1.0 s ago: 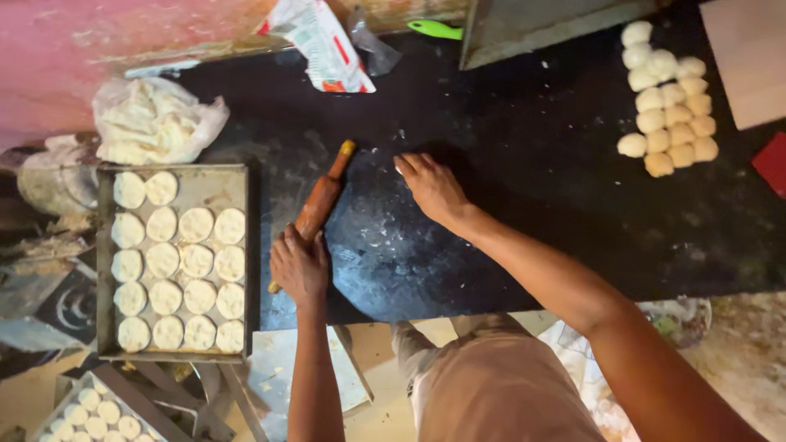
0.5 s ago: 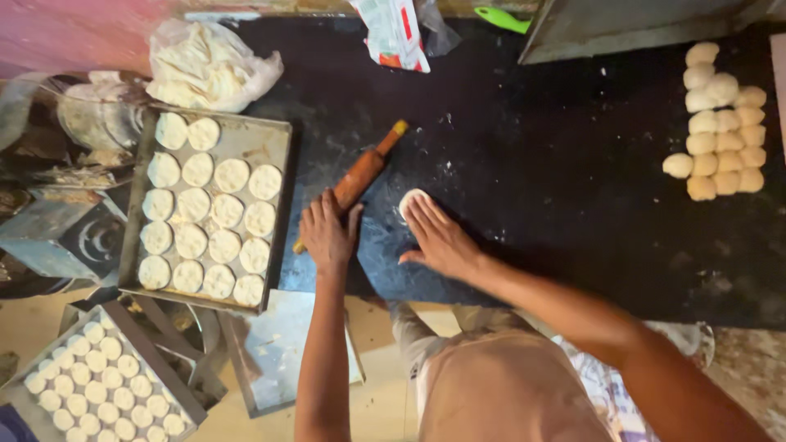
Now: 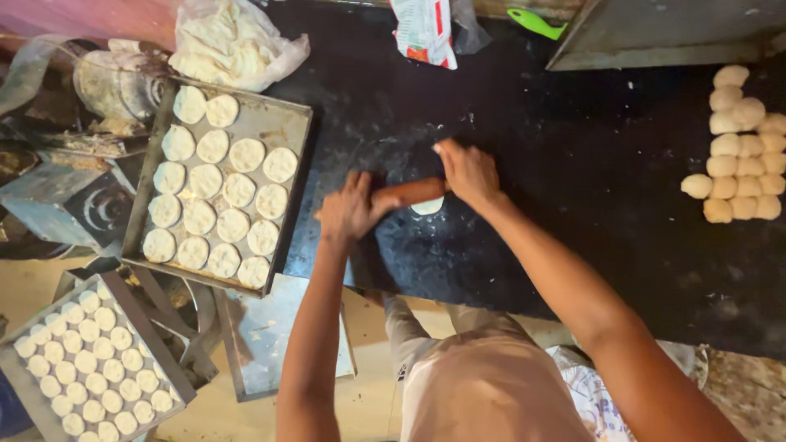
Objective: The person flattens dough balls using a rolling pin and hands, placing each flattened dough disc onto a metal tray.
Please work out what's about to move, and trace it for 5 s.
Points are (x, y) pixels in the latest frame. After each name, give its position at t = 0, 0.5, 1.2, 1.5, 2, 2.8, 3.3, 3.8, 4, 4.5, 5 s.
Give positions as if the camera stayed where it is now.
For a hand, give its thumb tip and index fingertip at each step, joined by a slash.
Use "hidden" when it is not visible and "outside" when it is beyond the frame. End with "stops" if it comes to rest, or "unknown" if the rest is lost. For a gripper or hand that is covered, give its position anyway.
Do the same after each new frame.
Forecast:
wooden rolling pin: (399, 195) (334, 201) (357, 215) (358, 217) (361, 212) (360, 169) (359, 162) (358, 163) (359, 163) (358, 156) (377, 185)
piece of white dough: (427, 201) (408, 197) (236, 120) stops
piece of white dough: (749, 112) (749, 112) hidden hidden hidden (735, 119) (511, 143) (433, 178) (405, 190) (400, 183) (404, 190)
left hand: (397, 197)/(368, 177) (340, 222)/(311, 216) (348, 231)/(325, 210) (350, 236)/(331, 211) (351, 235)/(332, 213) (355, 189)/(330, 170) (358, 184)/(330, 166) (354, 185)/(326, 167) (355, 184)/(327, 165) (356, 181)/(327, 164) (373, 203)/(347, 185)
right hand: (440, 144)/(439, 140) (403, 195)/(412, 184) (247, 108)/(239, 116) (232, 134)/(227, 121) (234, 183)/(233, 137) (677, 126)/(692, 119) (511, 150)/(524, 135) (419, 184)/(400, 165) (409, 204)/(394, 180) (397, 211)/(396, 163) (426, 156)/(418, 143)

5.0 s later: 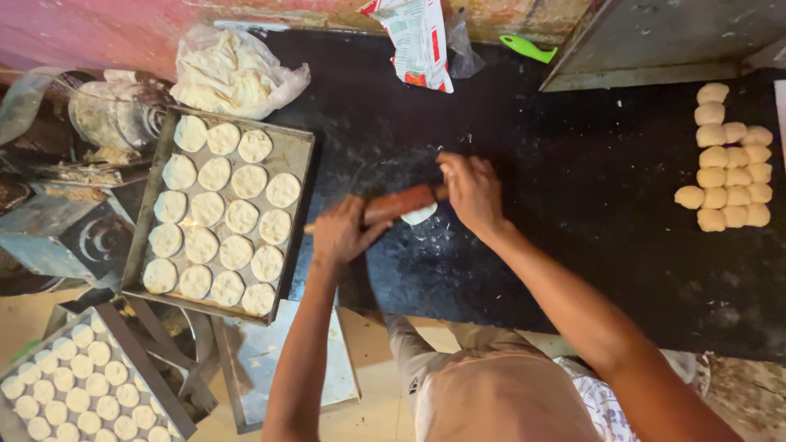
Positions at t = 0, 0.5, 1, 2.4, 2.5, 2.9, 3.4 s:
wooden rolling pin: (393, 205) (390, 238) (351, 225) (397, 247) (401, 250) (419, 247) (405, 257)
piece of white dough: (419, 210) (411, 211) (317, 191) (280, 148) (280, 148) (280, 148) hidden
empty grey metal tray: (657, 34) (657, 34) (657, 34) (657, 34) (657, 34) (692, 35) (304, 170)
left hand: (389, 223)/(362, 206) (381, 255)/(362, 227) (349, 244)/(324, 226) (500, 135)/(497, 100) (555, 75)/(538, 34) (563, 43)/(565, 25) (171, 250)/(192, 248)
right hand: (441, 177)/(433, 165) (438, 194)/(441, 176) (319, 176)/(317, 176) (439, 248)/(455, 210) (443, 252)/(460, 215) (449, 249)/(463, 215) (453, 249)/(461, 217)

